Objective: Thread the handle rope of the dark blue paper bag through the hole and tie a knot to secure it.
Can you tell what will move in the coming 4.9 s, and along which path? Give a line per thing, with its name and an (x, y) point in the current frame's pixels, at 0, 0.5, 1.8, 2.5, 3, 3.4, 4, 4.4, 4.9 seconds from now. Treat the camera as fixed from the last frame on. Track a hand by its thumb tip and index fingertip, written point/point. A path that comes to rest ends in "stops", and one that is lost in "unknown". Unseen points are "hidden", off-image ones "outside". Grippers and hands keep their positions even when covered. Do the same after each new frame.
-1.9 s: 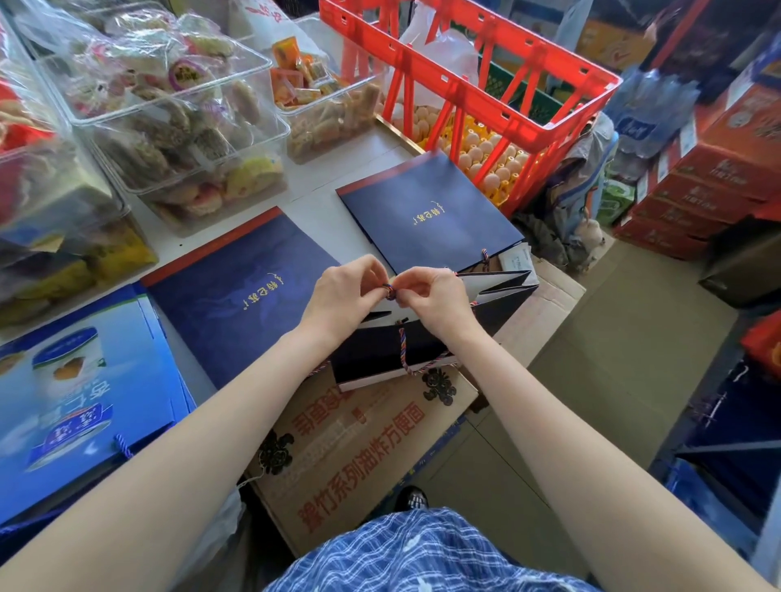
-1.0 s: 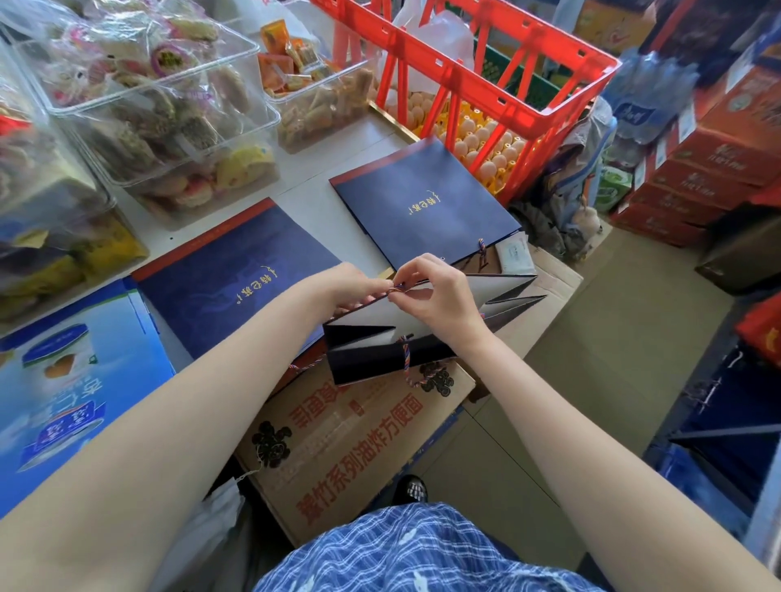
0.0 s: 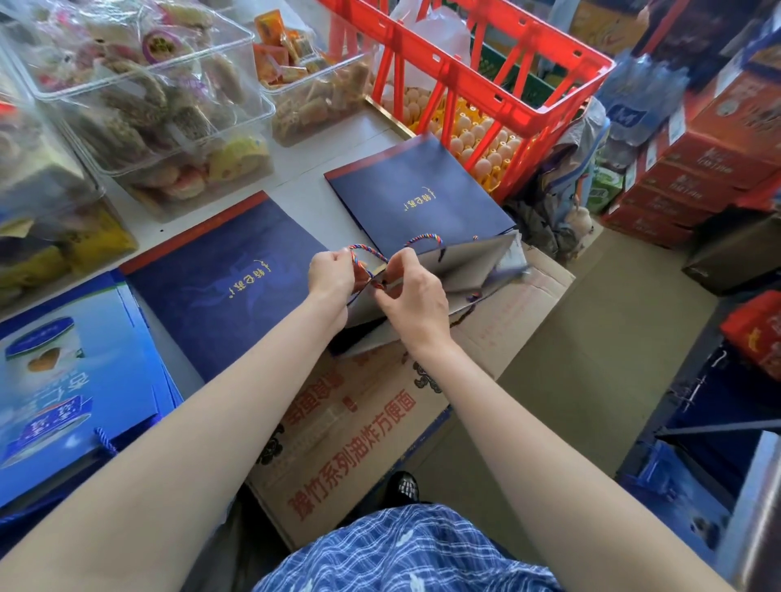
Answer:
dark blue paper bag with rope handles: (427, 293) (401, 300) (379, 311) (364, 309) (351, 332) (386, 355) (405, 365) (437, 358) (419, 356)
left hand: (342, 255)/(359, 265) (373, 284)/(368, 277) (324, 284)/(320, 288) (351, 262)/(349, 248) (388, 277)/(378, 285) (393, 289)/(390, 290) (387, 297)/(383, 299) (390, 315)/(381, 317) (353, 296)/(364, 298)
right hand: (376, 284)/(389, 272) (373, 292)/(380, 280) (389, 259)/(391, 248) (390, 258)/(374, 259) (383, 281)/(375, 280) (402, 298)/(396, 291) (398, 288)/(405, 282) (384, 317)/(389, 314) (388, 316)/(374, 309)

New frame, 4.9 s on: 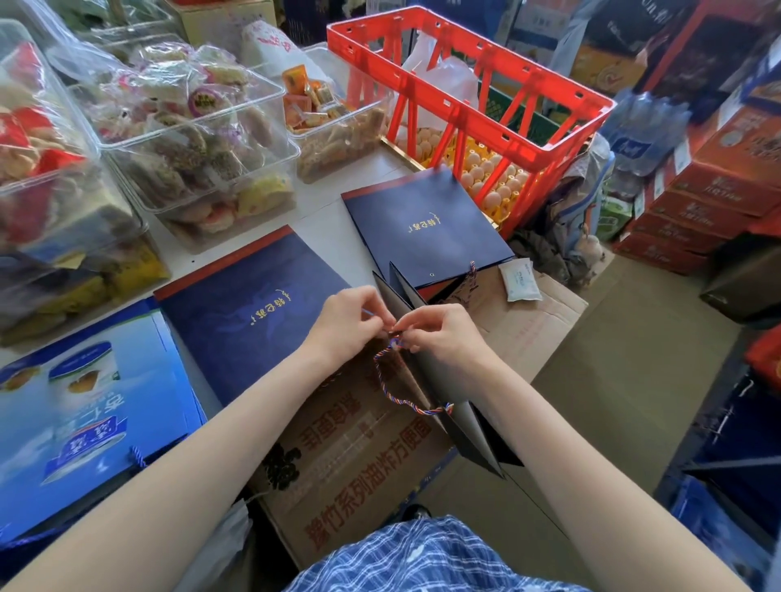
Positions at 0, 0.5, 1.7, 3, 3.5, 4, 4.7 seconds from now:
left hand: (374, 322)/(384, 323) (390, 337)/(397, 344) (384, 326)/(381, 326) (387, 319)/(391, 317) (385, 325)/(388, 320) (399, 326)/(401, 328) (400, 329)/(401, 331)
right hand: (406, 341)/(393, 333) (397, 348)/(395, 348) (398, 334)/(391, 333) (398, 330)/(393, 320) (400, 325)/(389, 319) (405, 323)/(397, 316) (406, 328)/(405, 312)

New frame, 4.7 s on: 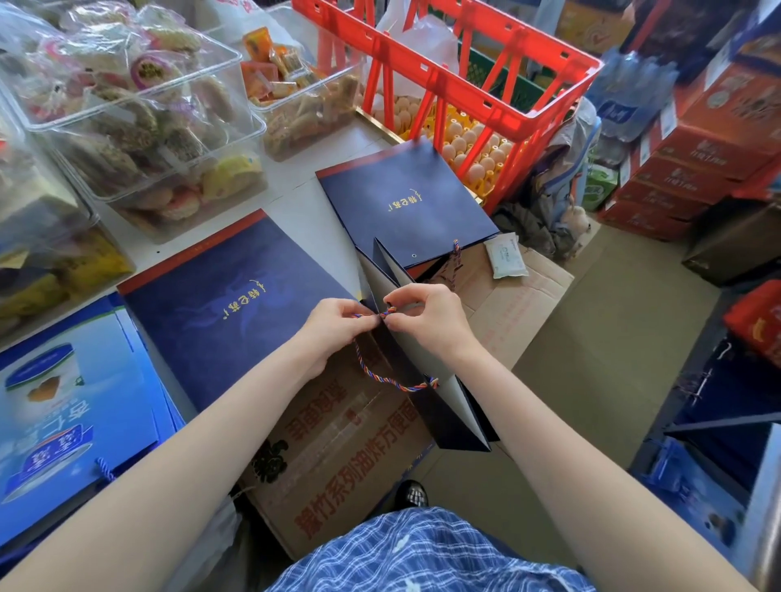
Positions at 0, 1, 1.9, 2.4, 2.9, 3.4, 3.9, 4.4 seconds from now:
dark blue paper bag with rope handles: (421, 354) (409, 360) (394, 372) (405, 366) (414, 354) (416, 363) (386, 357) (336, 156)
left hand: (379, 318)/(380, 320) (377, 315)/(359, 286) (365, 331)/(369, 340) (384, 324)/(369, 331) (401, 193)/(416, 225) (436, 328)/(412, 326) (397, 307)/(400, 313) (252, 111)/(260, 42)
right hand: (386, 317)/(384, 300) (409, 324)/(397, 271) (392, 338)/(391, 335) (395, 334)/(402, 316) (398, 260)/(411, 218) (451, 264)/(436, 222) (478, 298)/(452, 238) (425, 66)/(420, 36)

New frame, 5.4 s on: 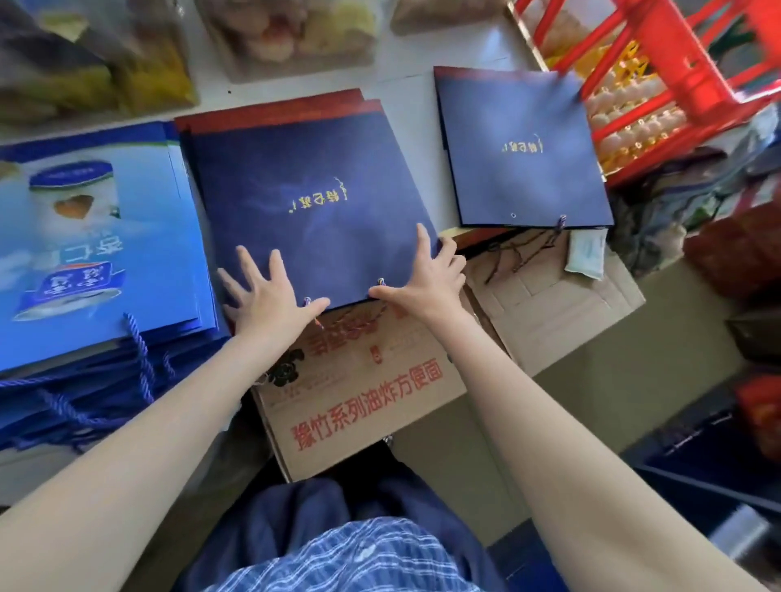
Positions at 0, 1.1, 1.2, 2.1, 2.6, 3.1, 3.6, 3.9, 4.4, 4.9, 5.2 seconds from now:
dark blue paper bag with rope handles: (311, 207) (289, 204) stops
dark blue paper bag with rope handles: (521, 149) (521, 149) (521, 149) (539, 149) (550, 149) (560, 152) (535, 152) (530, 148) (560, 136) (607, 242) (580, 282)
left hand: (324, 296)/(270, 248) (508, 250)/(504, 220) (519, 251)/(517, 223) (502, 247)/(499, 216) (497, 242)/(507, 202) (515, 244)/(506, 225) (512, 236)/(506, 231) (506, 232)/(504, 221) (496, 191)/(503, 177) (586, 246)/(588, 231) (553, 269)/(561, 269)
right hand: (371, 285)/(423, 221) (580, 229)/(593, 213) (590, 225)/(601, 220) (549, 248)/(553, 245) (661, 174)/(659, 170) (697, 87)/(667, 94) (537, 208)/(528, 206) (520, 218)/(518, 200) (582, 178)/(577, 188) (631, 255)/(620, 260) (625, 267)/(629, 262)

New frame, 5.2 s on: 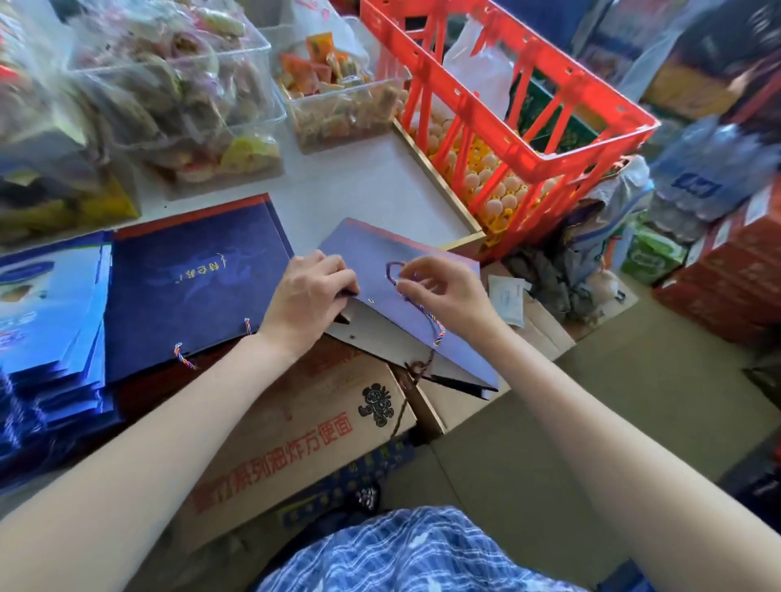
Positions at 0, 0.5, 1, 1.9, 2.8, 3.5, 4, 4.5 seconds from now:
dark blue paper bag with rope handles: (409, 311) (419, 452) (428, 436) (382, 345) (407, 345) (401, 328) (391, 329) (374, 301)
left hand: (344, 295)/(348, 294) (407, 362)/(393, 359) (387, 351)/(374, 347) (363, 294)/(358, 293) (362, 307)/(357, 310) (356, 295)/(374, 289) (365, 302)/(369, 290) (327, 280)/(331, 291)
right hand: (400, 287)/(401, 282) (429, 352)/(433, 338) (403, 358)/(411, 341) (380, 308)/(373, 283) (384, 311)/(374, 308) (399, 286)/(400, 281) (361, 306)/(374, 316) (371, 308)/(376, 315)

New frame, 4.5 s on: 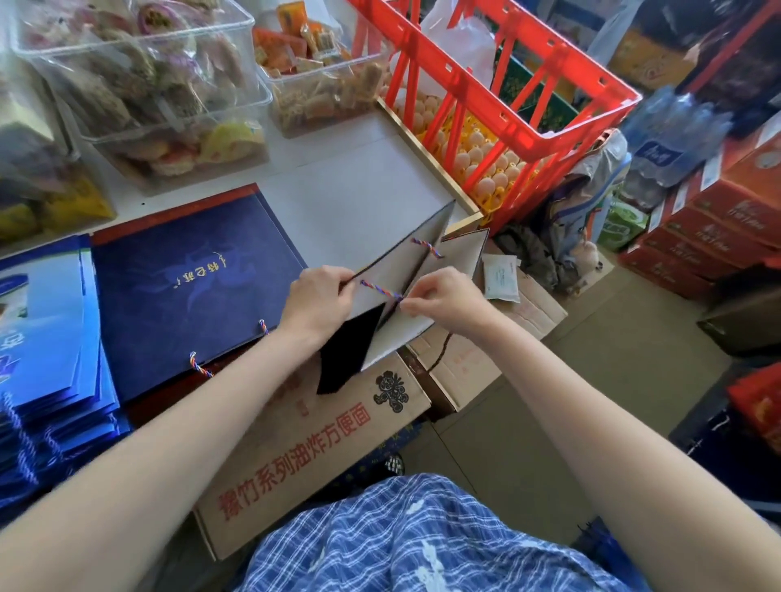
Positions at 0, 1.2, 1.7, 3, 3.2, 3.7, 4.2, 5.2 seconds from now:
dark blue paper bag with rope handles: (397, 293) (390, 312) (382, 321) (385, 333) (388, 335) (391, 335) (399, 346) (399, 345)
left hand: (355, 277)/(356, 288) (354, 280)/(354, 264) (348, 270)/(346, 274) (363, 276)/(363, 282) (370, 276)/(369, 281) (376, 278)/(374, 285) (383, 289)/(381, 296) (382, 304)/(401, 294)
right hand: (401, 302)/(406, 308) (436, 268)/(426, 269) (434, 172)/(419, 166) (393, 280)/(399, 284) (394, 283)/(399, 287) (401, 283)/(406, 289) (399, 295)/(402, 297) (388, 310)/(392, 303)

